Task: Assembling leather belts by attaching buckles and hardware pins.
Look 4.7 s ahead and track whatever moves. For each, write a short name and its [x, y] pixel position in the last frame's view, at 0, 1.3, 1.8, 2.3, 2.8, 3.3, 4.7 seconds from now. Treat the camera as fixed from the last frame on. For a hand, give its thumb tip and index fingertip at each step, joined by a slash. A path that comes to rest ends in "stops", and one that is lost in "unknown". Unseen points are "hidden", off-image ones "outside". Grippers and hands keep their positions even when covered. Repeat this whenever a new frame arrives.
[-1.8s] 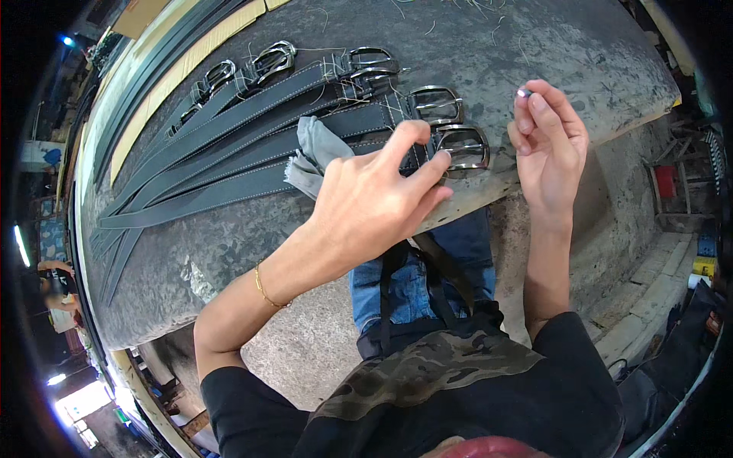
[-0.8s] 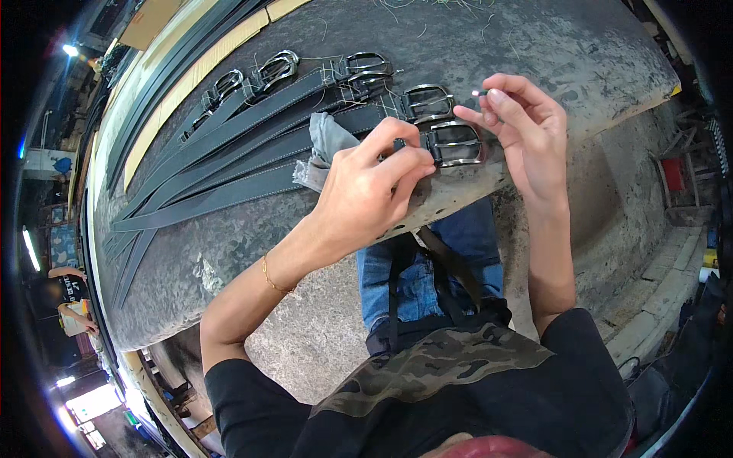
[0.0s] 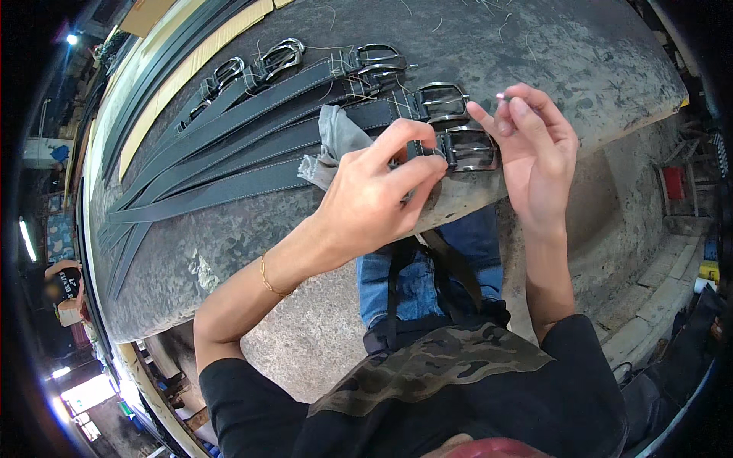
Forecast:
grey cloth rag: [332, 144] [332, 148] [321, 141] [316, 148] [336, 173] [321, 166] [403, 388]
small green stick with glowing tip: [505, 97] [503, 115] [512, 113] [514, 111] [518, 109] [503, 106] [519, 92]
left hand: [434, 182]/[442, 165] [431, 183]/[440, 170] [419, 180]/[438, 153] [426, 173]/[426, 157] [439, 176]/[435, 174] [421, 177]/[408, 167] outside
right hand: [515, 107]/[504, 90] [515, 118]/[512, 108] [523, 115]/[521, 109] [526, 116]/[523, 108] [528, 112]/[526, 104] [516, 109]/[513, 102] [533, 102]/[525, 88]

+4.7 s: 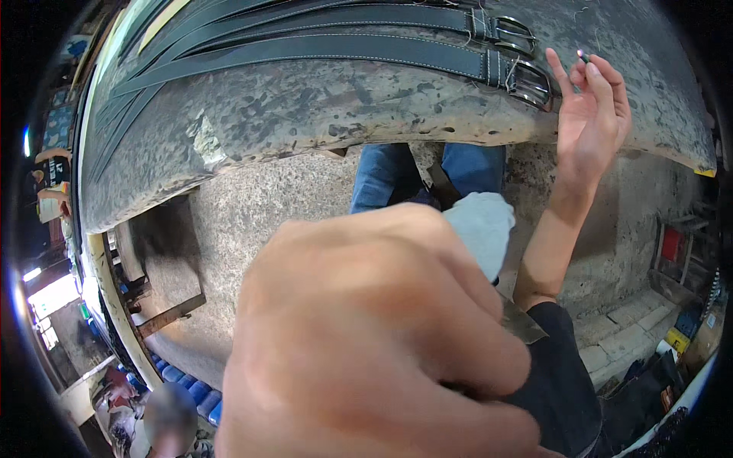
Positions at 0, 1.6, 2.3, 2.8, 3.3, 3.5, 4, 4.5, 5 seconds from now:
grey cloth rag: [481, 231] [353, 106] [358, 111] [574, 44] [534, 225] hidden hidden hidden hidden
small green stick with glowing tip: [584, 57] [634, 141] [659, 155] [670, 176] [669, 199] [653, 131] [615, 71] [543, 56] [566, 47]
left hand: [425, 404]/outside [386, 132]/[373, 100] [383, 133]/[382, 107] [599, 110]/[619, 83] [551, 227]/[543, 216] [495, 85]/[501, 75] [489, 72]/[493, 66] [473, 105]/[487, 94] [494, 95]/[500, 83]
right hand: [593, 71]/[590, 57] [626, 145]/[632, 140] [654, 160]/[658, 161] [664, 184]/[663, 178] [667, 209]/[668, 194] [657, 147]/[657, 131] [620, 85]/[617, 69] [552, 61]/[556, 51] [579, 54]/[582, 50]

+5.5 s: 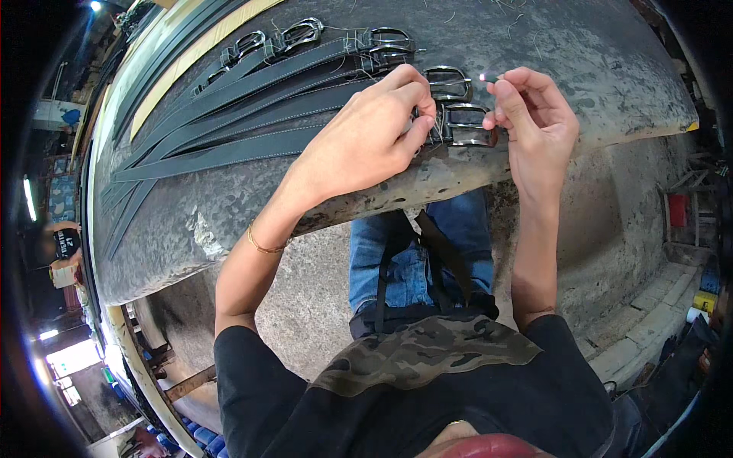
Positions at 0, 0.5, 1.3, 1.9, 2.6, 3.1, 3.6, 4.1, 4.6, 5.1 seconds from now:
grey cloth rag: hidden [400, 159] hidden hidden hidden [358, 145] [355, 121] [361, 132] stops
small green stick with glowing tip: [489, 78] [486, 79] [501, 71] [557, 77] [547, 78] [540, 79] [566, 71] [557, 76] stops
black stitched leather belt with metal buckle: [284, 143] [284, 143] [284, 143] [264, 148] [275, 173] [284, 172] [282, 146] [288, 145] [295, 143] [295, 143]
left hand: [424, 123]/[418, 115] [423, 159]/[422, 144] [430, 139]/[430, 129] [435, 74]/[429, 71] [435, 183]/[435, 138] [436, 202]/[441, 152] [448, 138]/[440, 121] [435, 167]/[430, 156] [435, 162]/[438, 136] [430, 145]/[432, 132]
right hand: [501, 84]/[502, 73] [499, 83]/[498, 73] [517, 79]/[514, 67] [572, 89]/[567, 77] [558, 90]/[555, 78] [552, 89]/[548, 77] [573, 81]/[571, 65] [567, 85]/[568, 70] stops

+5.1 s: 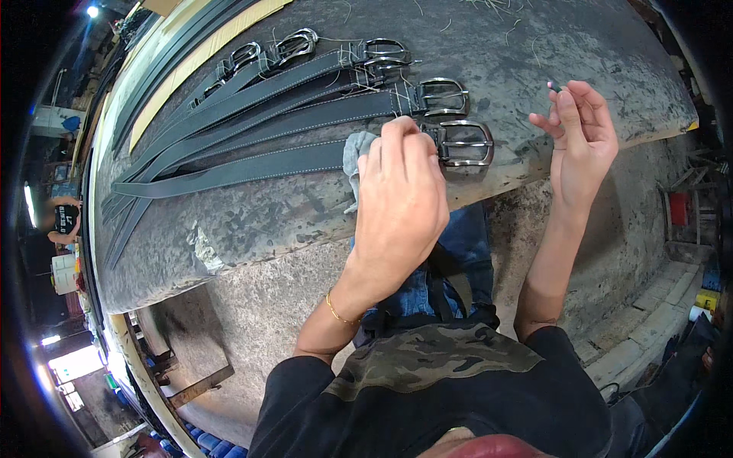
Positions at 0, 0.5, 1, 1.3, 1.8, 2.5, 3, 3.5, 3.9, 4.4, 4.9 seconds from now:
grey cloth rag: [356, 155] [359, 153] [359, 142] [371, 149] [367, 158] [371, 163] [367, 168] [366, 169] [373, 174] [359, 170] [390, 183]
small green stick with glowing tip: [554, 87] [554, 87] [553, 89] [553, 88] [548, 84] [488, 94] [452, 148] [446, 156] [465, 128] [467, 123] [478, 113]
left hand: [427, 160]/[429, 148] [427, 176]/[445, 141] [428, 164]/[430, 151] [432, 169]/[432, 166] [435, 168]/[433, 158] [422, 185]/[431, 152] [421, 183]/[424, 173] [424, 182]/[424, 170] [436, 188]/[435, 172] [426, 165]/[420, 154] [433, 192]/[432, 161]
right hand: [564, 94]/[565, 81] [565, 95]/[565, 80] [565, 97]/[563, 81] [565, 98]/[564, 81] [559, 93]/[557, 78] [498, 98]/[495, 85] [466, 146]/[462, 134] [463, 152]/[456, 142] [477, 130]/[473, 113] [479, 124]/[476, 109] [491, 112]/[486, 101]

